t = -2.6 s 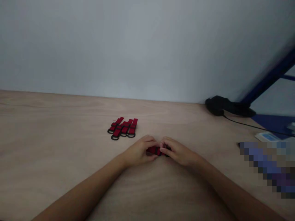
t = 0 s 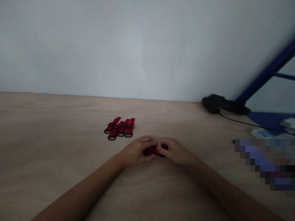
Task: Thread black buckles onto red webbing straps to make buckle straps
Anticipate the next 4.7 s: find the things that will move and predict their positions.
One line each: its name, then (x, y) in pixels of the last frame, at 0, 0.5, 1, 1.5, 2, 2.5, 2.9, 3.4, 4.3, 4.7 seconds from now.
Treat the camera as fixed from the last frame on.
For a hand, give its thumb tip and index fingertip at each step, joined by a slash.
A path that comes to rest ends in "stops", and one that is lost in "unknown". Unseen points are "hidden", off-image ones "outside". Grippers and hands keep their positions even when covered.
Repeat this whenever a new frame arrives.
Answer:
red webbing strap: (153, 150) (154, 151) (154, 146) (155, 145) (156, 146) (152, 149) (150, 141) (151, 145) (153, 149) (154, 148)
black slide buckle: hidden hidden hidden hidden hidden hidden (154, 144) (166, 147) (163, 148) (167, 147)
left hand: (156, 157)/(161, 148) (158, 158)/(162, 150) (155, 152)/(153, 142) (151, 147)/(153, 147) (151, 148)/(154, 146) (158, 155)/(160, 149) (154, 147)/(154, 140) (151, 148)/(151, 127) (153, 154)/(157, 151) (153, 154)/(156, 149)
right hand: (157, 149)/(160, 151) (158, 149)/(161, 153) (158, 146)/(161, 150) (157, 146)/(162, 150) (157, 145)/(162, 150) (156, 146)/(160, 152) (159, 141)/(157, 138) (163, 151)/(157, 145) (159, 153)/(159, 150) (159, 150)/(161, 148)

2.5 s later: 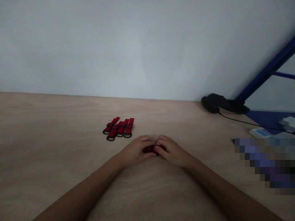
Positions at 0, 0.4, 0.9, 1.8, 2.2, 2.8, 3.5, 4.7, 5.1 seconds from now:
red webbing strap: (152, 149) (150, 141) (151, 145) (152, 149) (153, 148) (152, 149) (153, 150) (156, 147) (159, 145)
black slide buckle: (155, 145) (156, 145) (157, 145) (154, 149) (153, 148) (154, 149) (155, 150) (141, 146) (141, 146)
black slide buckle: hidden (154, 143) (166, 147) (162, 148) (166, 147) hidden hidden (172, 145) (177, 143)
left hand: (157, 155)/(159, 149) (153, 147)/(154, 140) (150, 148)/(151, 127) (152, 154)/(156, 151) (153, 154)/(156, 149) (153, 155)/(158, 150) (157, 156)/(162, 149) (147, 151)/(147, 148) (146, 149)/(147, 147)
right hand: (155, 146)/(159, 152) (159, 141)/(156, 138) (162, 151)/(156, 145) (158, 153)/(158, 150) (159, 150)/(160, 148) (157, 148)/(160, 147) (156, 149)/(159, 154) (168, 150)/(166, 146) (174, 148)/(170, 144)

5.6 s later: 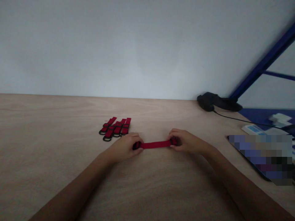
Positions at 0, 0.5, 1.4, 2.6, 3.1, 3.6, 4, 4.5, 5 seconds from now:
red webbing strap: (156, 145) (164, 141) (137, 146) (138, 149) (143, 147) (142, 147) (140, 146) (141, 146) (148, 145)
black slide buckle: (138, 145) (132, 142) (191, 121) stops
black slide buckle: (174, 141) (186, 138) (161, 142) (194, 127) stops
left hand: (142, 149)/(144, 146) (138, 145)/(136, 145) (151, 147)/(154, 149) (152, 157)/(157, 151) (152, 162)/(158, 149) unknown
right hand: (173, 146)/(168, 143) (183, 143)/(180, 141) (158, 145)/(158, 142) (141, 143)/(140, 143) unknown

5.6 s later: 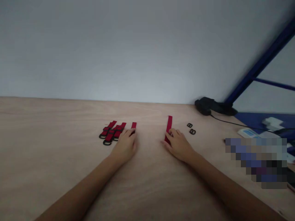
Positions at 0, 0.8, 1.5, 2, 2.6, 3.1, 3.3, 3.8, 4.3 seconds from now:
red webbing strap: (133, 130) (148, 146) (150, 151) (149, 151) (149, 152) (150, 150) (151, 149) (153, 149) (154, 150)
black slide buckle: (135, 136) (147, 145) (150, 151) (151, 151) (152, 153) (155, 150) (156, 148) (154, 149) (154, 150)
black slide buckle: (137, 144) (155, 152) (162, 153) (162, 154) (162, 152) (162, 151) (162, 150) hidden hidden
left hand: (133, 139)/(138, 135) (145, 149)/(148, 145) (151, 157)/(155, 148) (151, 156)/(154, 149) (153, 159)/(157, 150) (151, 154)/(152, 150) (152, 152)/(151, 149) (151, 152)/(153, 151) (152, 154)/(155, 152)
right hand: (162, 141)/(165, 137) (171, 140)/(168, 141) (155, 155)/(152, 150) (154, 155)/(150, 149) (155, 153)/(156, 154) (156, 156)/(156, 150) (156, 154)/(157, 148) (155, 155)/(151, 147) (153, 157)/(150, 147)

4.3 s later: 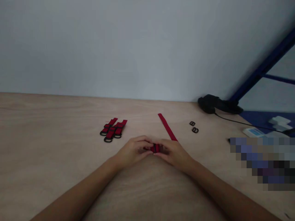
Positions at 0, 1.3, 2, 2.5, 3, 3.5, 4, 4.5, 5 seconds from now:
red webbing strap: (155, 148) (153, 148) (148, 152) (150, 151) (153, 148) (153, 151) (153, 152) (154, 151) (156, 146)
black slide buckle: hidden hidden (156, 153) (166, 147) (165, 150) (163, 154) (161, 159) (161, 160) hidden
left hand: (152, 152)/(155, 149) (152, 153)/(155, 148) (155, 158)/(156, 149) (151, 155)/(154, 149) (154, 154)/(155, 147) (155, 159)/(159, 148) (155, 158)/(153, 148) (156, 155)/(154, 149) (153, 153)/(159, 150)
right hand: (154, 154)/(150, 144) (156, 149)/(158, 151) (157, 151)/(155, 150) (160, 150)/(159, 149) (161, 150)/(161, 151) (156, 152)/(162, 157) (156, 150)/(159, 157) (155, 150)/(157, 155) (158, 143)/(160, 151)

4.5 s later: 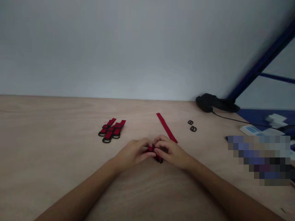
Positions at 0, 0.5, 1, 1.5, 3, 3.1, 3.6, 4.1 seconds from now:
red webbing strap: (153, 151) (155, 146) (157, 145) (158, 148) (156, 148) (155, 148) (151, 149) (154, 148)
black slide buckle: (153, 148) (156, 146) (153, 146) (153, 148) (151, 148) (150, 148) (149, 148) (144, 147)
left hand: (154, 155)/(153, 149) (151, 153)/(157, 150) (149, 150)/(153, 150) (150, 151)/(154, 151) (151, 153)/(154, 148) (150, 154)/(155, 146) (150, 154)/(154, 149) (148, 152)/(149, 146)
right hand: (154, 150)/(156, 155) (157, 143)/(159, 151) (155, 151)/(152, 143) (154, 152)/(150, 146) (155, 152)/(151, 147) (155, 152)/(151, 146) (154, 148)/(159, 152) (153, 158)/(152, 145)

